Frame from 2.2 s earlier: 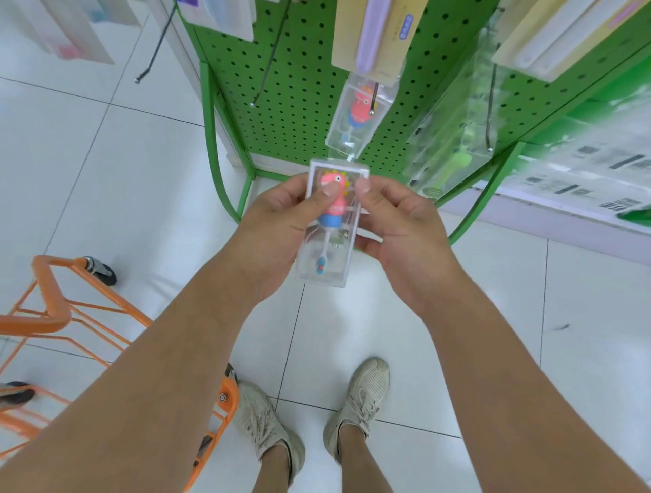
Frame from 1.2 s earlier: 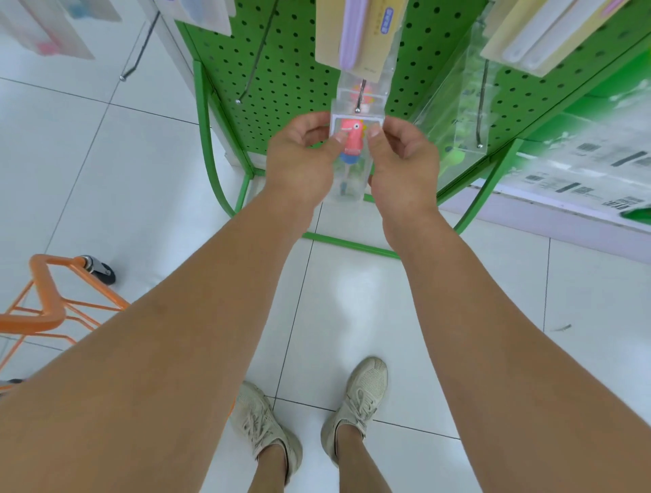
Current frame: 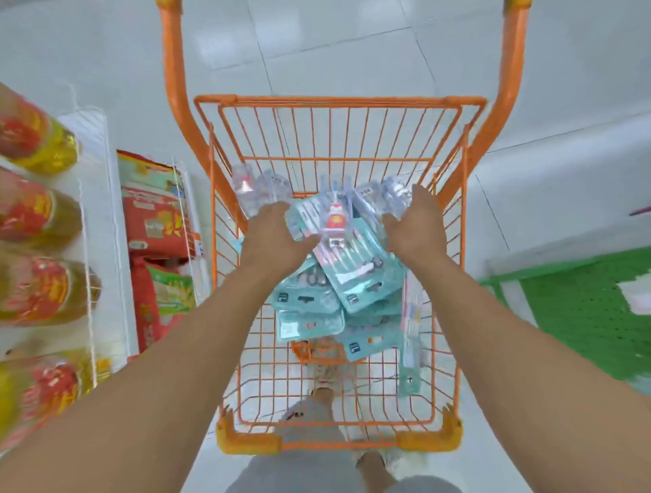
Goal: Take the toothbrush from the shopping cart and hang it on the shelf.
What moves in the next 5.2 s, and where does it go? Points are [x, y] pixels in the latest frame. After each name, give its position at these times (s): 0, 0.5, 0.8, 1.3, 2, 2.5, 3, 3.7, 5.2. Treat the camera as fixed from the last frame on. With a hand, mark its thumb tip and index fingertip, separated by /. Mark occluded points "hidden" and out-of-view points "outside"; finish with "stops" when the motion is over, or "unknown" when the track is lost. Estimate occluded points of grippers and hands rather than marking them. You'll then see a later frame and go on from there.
yellow duck toothbrush in clear box: [398, 196] [400, 205] [414, 184] [605, 296] [592, 399] [591, 362] [579, 366] [620, 342] hidden
pink doll toothbrush in clear box: [336, 211] [336, 211] [333, 164] [513, 250] [547, 361] [553, 356] [555, 351] [557, 352] [643, 342]
left hand: [323, 235]/[288, 205] [356, 226]/[318, 225] [347, 163]/[325, 159] [560, 236]/[557, 238] [586, 360]/[574, 335] [578, 349]/[575, 341] [580, 347]/[579, 333] [581, 348]/[579, 333] [590, 341]/[592, 336]
right hand: [387, 214]/[409, 191] [404, 225]/[411, 227] [428, 188]/[424, 178] outside/[605, 277] [623, 395]/[610, 393] [604, 364]/[605, 361] [593, 371]/[598, 363] [634, 345]/[619, 357] outside/[615, 344]

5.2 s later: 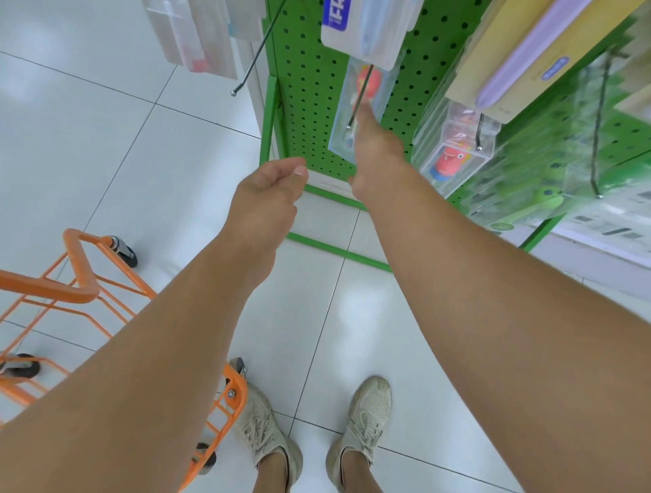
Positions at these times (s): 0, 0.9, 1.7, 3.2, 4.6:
yellow duck toothbrush in clear box: outside outside outside [449, 235] [340, 194]
green frog toothbrush in clear box: hidden hidden outside [249, 342] [293, 216]

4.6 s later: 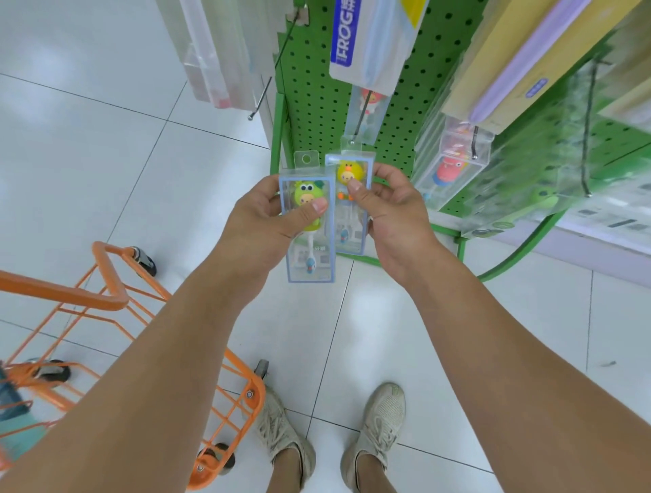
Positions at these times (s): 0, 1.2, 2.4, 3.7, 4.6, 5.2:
yellow duck toothbrush in clear box: [349, 203] [355, 119] hidden hidden hidden hidden
green frog toothbrush in clear box: [308, 226] [344, 200] [356, 136] stops
left hand: [323, 204]/[314, 181] [328, 191]/[325, 170] unknown

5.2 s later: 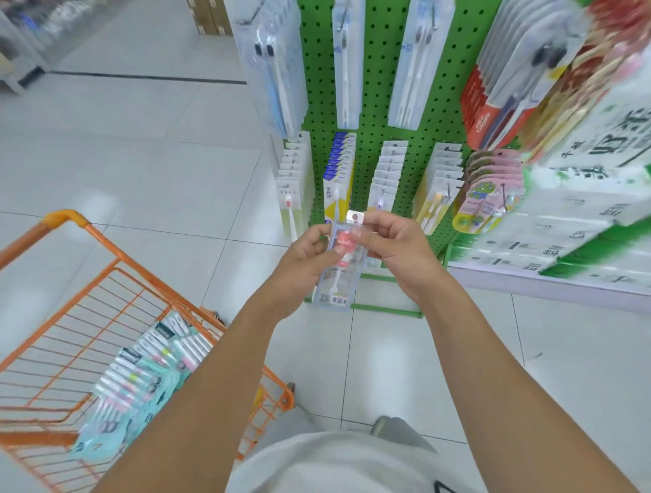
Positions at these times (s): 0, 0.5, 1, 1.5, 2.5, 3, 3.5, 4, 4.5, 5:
pink doll toothbrush in clear box: [341, 264] [321, 290] [333, 280] [334, 270] [338, 251] stops
teal five-toothbrush pack: [193, 349] [193, 349] [193, 349] [193, 349] [193, 349] [194, 359] [144, 375] [156, 302] [177, 288] [215, 285]
teal five-toothbrush pack: [132, 384] [132, 384] [132, 384] [132, 384] [132, 384] [132, 384] [83, 382] [127, 363] [168, 310] [183, 318]
left hand: [341, 251]/[348, 237] [325, 272]/[335, 281] [335, 279]/[337, 269] [336, 268]/[335, 259] [221, 321]/[222, 317] [160, 422]/[135, 398] [74, 392]/[76, 390] [39, 346]/[65, 338] [139, 263]/[173, 263] [186, 276]/[175, 278]
right hand: [351, 233]/[350, 226] [323, 269]/[323, 269] [339, 267]/[342, 262] [336, 257]/[339, 251] [235, 311]/[233, 308] [210, 386]/[198, 376] [166, 353]/[154, 357] [154, 283]/[192, 292] [175, 288]/[171, 277] [218, 277]/[209, 276]

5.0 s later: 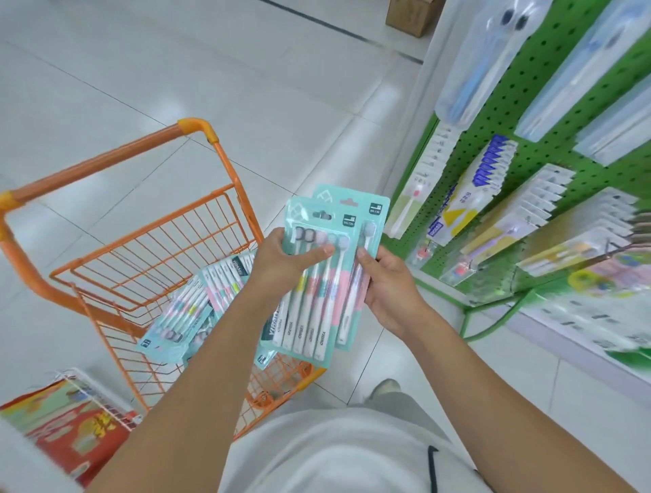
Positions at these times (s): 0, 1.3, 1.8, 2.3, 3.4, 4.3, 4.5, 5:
teal five-toothbrush pack: [354, 259] [380, 260] [383, 240] [387, 227] hidden hidden hidden hidden
teal five-toothbrush pack: [310, 280] hidden [347, 256] [352, 263] [384, 236] [384, 227] stops
teal five-toothbrush pack: [177, 320] [177, 320] [177, 320] [177, 320] [177, 320] [177, 320] [177, 320] [155, 323]
teal five-toothbrush pack: [226, 285] [226, 285] [226, 285] [226, 285] [226, 285] [226, 285] [226, 285] [208, 298]
right hand: [358, 251]/[344, 246] [388, 258]/[386, 254] [392, 237]/[388, 242] [379, 248]/[373, 248] [397, 236]/[397, 239] [250, 297]/[249, 291] [231, 353]/[219, 311] [212, 308]/[204, 292]

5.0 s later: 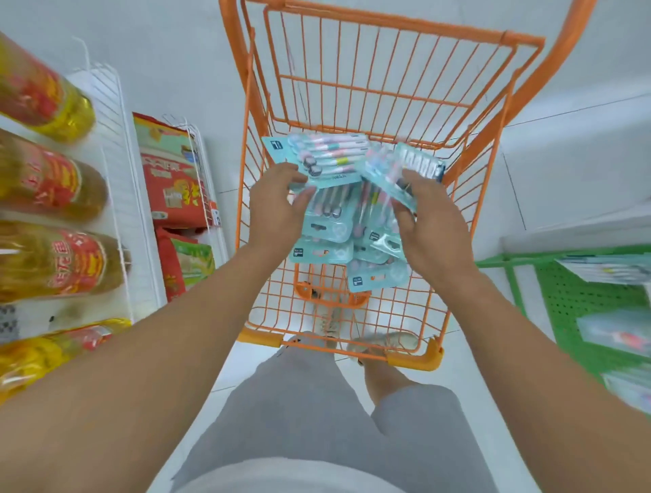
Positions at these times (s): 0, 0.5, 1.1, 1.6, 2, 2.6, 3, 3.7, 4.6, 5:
teal five-toothbrush pack: [318, 159] [406, 174] outside outside [542, 306] [512, 271] [510, 265] [513, 267] [565, 301] [575, 296]
teal five-toothbrush pack: [389, 181] [547, 189] outside outside [544, 337] [576, 301] [579, 297] [583, 301] [649, 304] [649, 304]
left hand: [305, 184]/[301, 180] [400, 59]/[396, 82] outside outside [587, 298]/[579, 295] [555, 250]/[546, 252] [552, 237]/[545, 242] [556, 239]/[550, 243] [607, 274]/[603, 277] [596, 267]/[599, 271]
right hand: [397, 201]/[402, 173] [642, 155]/[633, 161] outside outside [575, 336]/[564, 335] [590, 304]/[597, 303] [591, 299]/[598, 297] [595, 301]/[602, 301] [568, 308]/[577, 301] [580, 302]/[587, 297]

